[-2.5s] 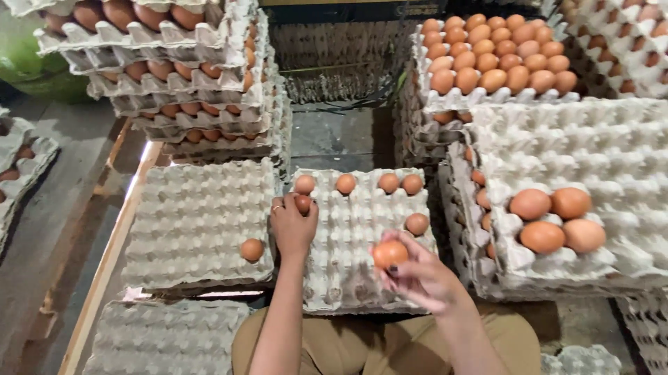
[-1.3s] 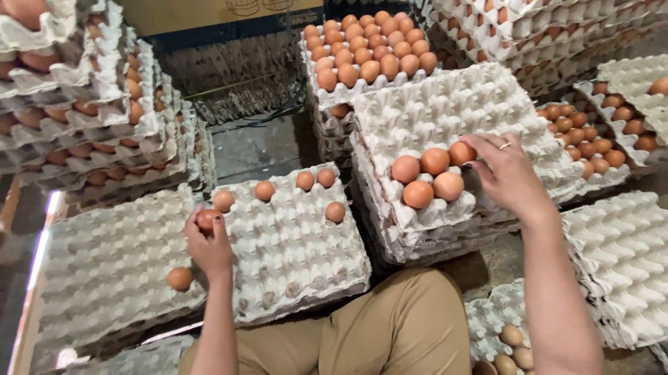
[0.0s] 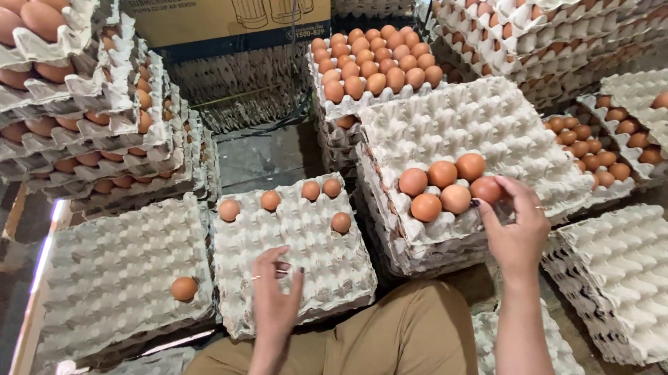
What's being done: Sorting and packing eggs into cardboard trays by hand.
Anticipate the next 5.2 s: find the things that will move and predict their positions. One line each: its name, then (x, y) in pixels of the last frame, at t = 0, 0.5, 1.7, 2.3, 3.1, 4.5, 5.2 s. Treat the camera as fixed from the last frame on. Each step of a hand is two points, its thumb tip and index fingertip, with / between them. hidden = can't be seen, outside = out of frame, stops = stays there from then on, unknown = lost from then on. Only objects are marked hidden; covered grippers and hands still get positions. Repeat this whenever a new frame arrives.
pale pinkish egg: (229, 209) (225, 208) (473, 217) (494, 160) stops
orange-brown egg: (270, 200) (270, 200) (270, 200) (284, 210) (308, 228) (511, 181) (508, 182)
brown egg: (340, 222) (340, 222) (340, 222) (340, 222) (340, 222) (350, 219) (350, 258)
left hand: (299, 275)/(288, 249) (238, 219)/(224, 202) (334, 271)/(331, 241) (300, 206)/(288, 189) (317, 244)/(313, 216) (352, 229)/(346, 209) (336, 267)/(347, 234)
right hand: (484, 206)/(503, 179) (492, 205)/(485, 176) (454, 228)/(474, 228) (496, 176)/(504, 149) (402, 308)/(390, 297) (514, 202)/(525, 175) (510, 204)/(523, 167)

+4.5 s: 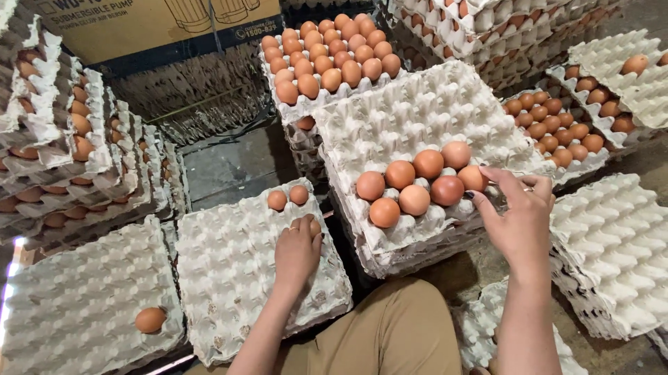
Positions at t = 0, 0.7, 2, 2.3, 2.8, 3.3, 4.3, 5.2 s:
orange-brown egg: (473, 178) (471, 179) (282, 345) outside outside outside outside hidden
brown egg: (314, 227) (298, 280) outside outside outside outside outside hidden
reddish-brown egg: (299, 195) (299, 195) (299, 195) (299, 195) (299, 195) (299, 195) (299, 195) (327, 256)
left hand: (319, 237)/(311, 217) (286, 289)/(302, 250) outside/(231, 352) outside outside outside outside (279, 214)/(265, 195)
right hand: (478, 199)/(486, 170) (474, 202)/(484, 162) (291, 349)/(273, 329) outside outside outside (306, 213)/(296, 191) (324, 247)/(325, 236)

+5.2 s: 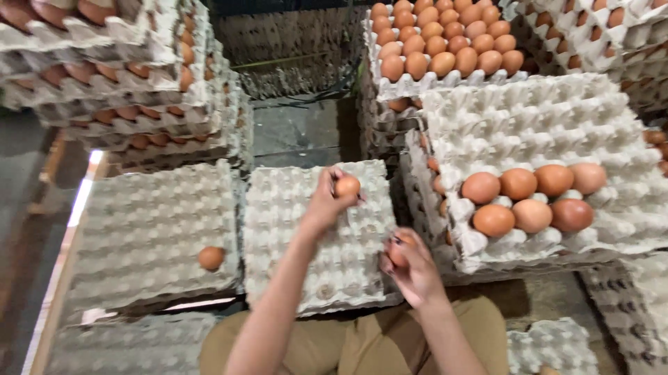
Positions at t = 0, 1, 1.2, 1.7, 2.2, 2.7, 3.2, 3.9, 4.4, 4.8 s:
dark reddish-brown egg: (571, 215) (571, 215) (571, 215) (571, 215) (571, 215) (571, 215) (571, 215) (605, 231) (374, 364) outside
light brown egg: (347, 186) (464, 334) (635, 239) (616, 168) (619, 173) stops
reddish-brown egg: (398, 253) outside (511, 360) (597, 285) outside (608, 211) (610, 210) (595, 217) stops
left hand: (357, 199)/(344, 176) (384, 366)/(379, 329) (334, 338)/(337, 323) (317, 329)/(331, 326) (321, 327)/(329, 327) (318, 341)/(310, 318) (282, 319)/(289, 312) (287, 330)/(289, 320) (342, 353)/(369, 334) outside/(187, 374)
right hand: (397, 243)/(399, 232) (479, 352)/(469, 325) (626, 259)/(646, 227) (621, 183)/(630, 156) outside (615, 234)/(611, 193) (616, 231)/(618, 195) (603, 267)/(627, 215) outside/(372, 345) (355, 341)/(337, 317)

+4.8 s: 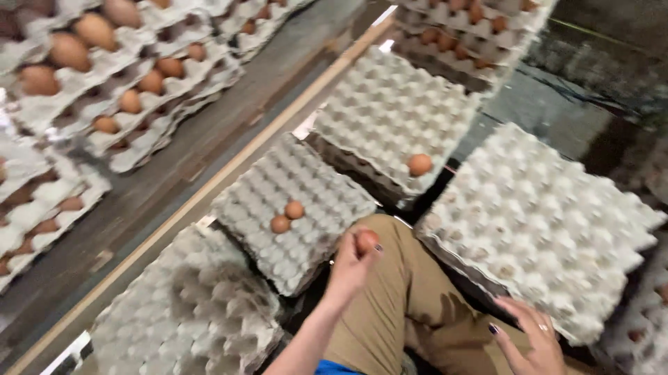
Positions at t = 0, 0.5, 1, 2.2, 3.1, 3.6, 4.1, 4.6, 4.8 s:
dark reddish-brown egg: (365, 243) (304, 220) (302, 219) outside outside outside hidden hidden hidden
stained grey cardboard egg tray: (538, 229) (538, 229) (538, 229) (538, 229) (538, 229) (523, 236) (472, 214) (198, 315) (155, 343)
left hand: (377, 253)/(373, 235) (311, 229)/(301, 213) (303, 234)/(278, 221) (511, 371)/(525, 341) (445, 271)/(449, 272) (448, 262)/(451, 269) (383, 255)/(364, 219) outside/(85, 354) outside/(71, 369)
right hand: (497, 336)/(497, 305) (486, 330)/(489, 305) (476, 330)/(477, 312) outside outside (578, 343)/(581, 333) (477, 342)/(503, 321) (341, 326)/(328, 297) (291, 363)/(277, 338)

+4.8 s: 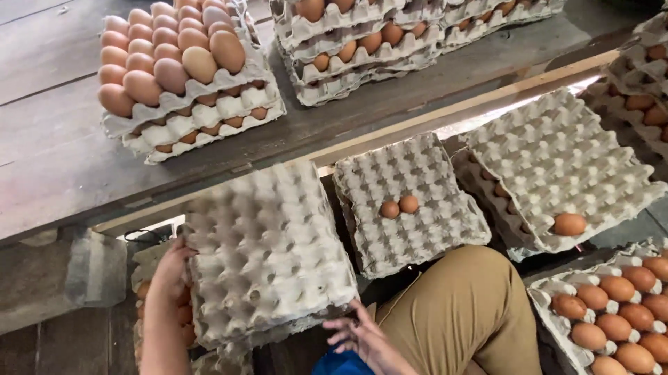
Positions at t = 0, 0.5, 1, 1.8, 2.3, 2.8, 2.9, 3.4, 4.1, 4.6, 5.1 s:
stained grey cardboard egg tray: (267, 248) (270, 257) (316, 228) hidden hidden hidden hidden hidden hidden hidden hidden
light orange egg: (635, 357) (635, 357) (635, 357) (635, 357) (635, 357) (635, 357) (635, 357) (635, 357) (618, 356) outside outside
left hand: (186, 257)/(191, 234) (198, 272)/(199, 258) unknown
right hand: (356, 330)/(348, 302) (362, 345)/(353, 307) outside/(461, 369) outside outside outside outside outside (600, 355)/(634, 368) outside outside

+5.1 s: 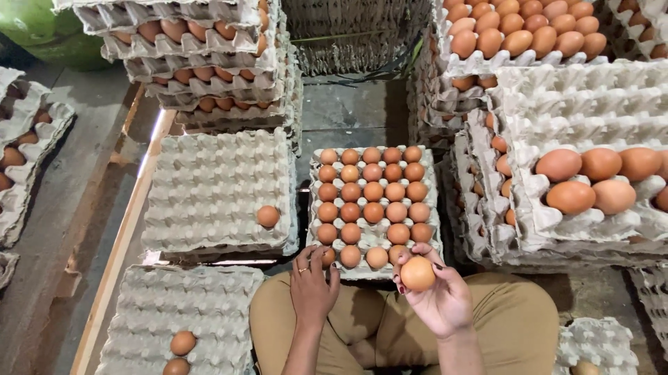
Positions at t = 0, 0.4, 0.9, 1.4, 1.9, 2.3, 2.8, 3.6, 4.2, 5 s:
light orange egg: (417, 273) (431, 285) (436, 277) (592, 254) (619, 133) (630, 133) stops
pale peach egg: (396, 211) (396, 211) (396, 211) (396, 211) (396, 211) (396, 211) (397, 213) (417, 255) outside (658, 128)
dark brown egg: (327, 255) (327, 255) (327, 255) (327, 255) (327, 255) (327, 255) (329, 260) (322, 259) (305, 269) (304, 272)
left hand: (333, 269)/(325, 248) (332, 269)/(324, 249) (332, 270)/(323, 249) (331, 271)/(323, 251) (330, 272)/(322, 251) (334, 272)/(325, 250) (335, 270)/(320, 246) (329, 273)/(315, 253) (318, 277)/(299, 262) (318, 279)/(299, 265)
right hand: (436, 269)/(417, 249) (451, 285)/(431, 261) (452, 256)/(435, 258) (595, 277)/(597, 227) (622, 151)/(631, 117) (623, 137)/(639, 120) (397, 223)/(405, 209) (420, 268)/(411, 239) outside outside

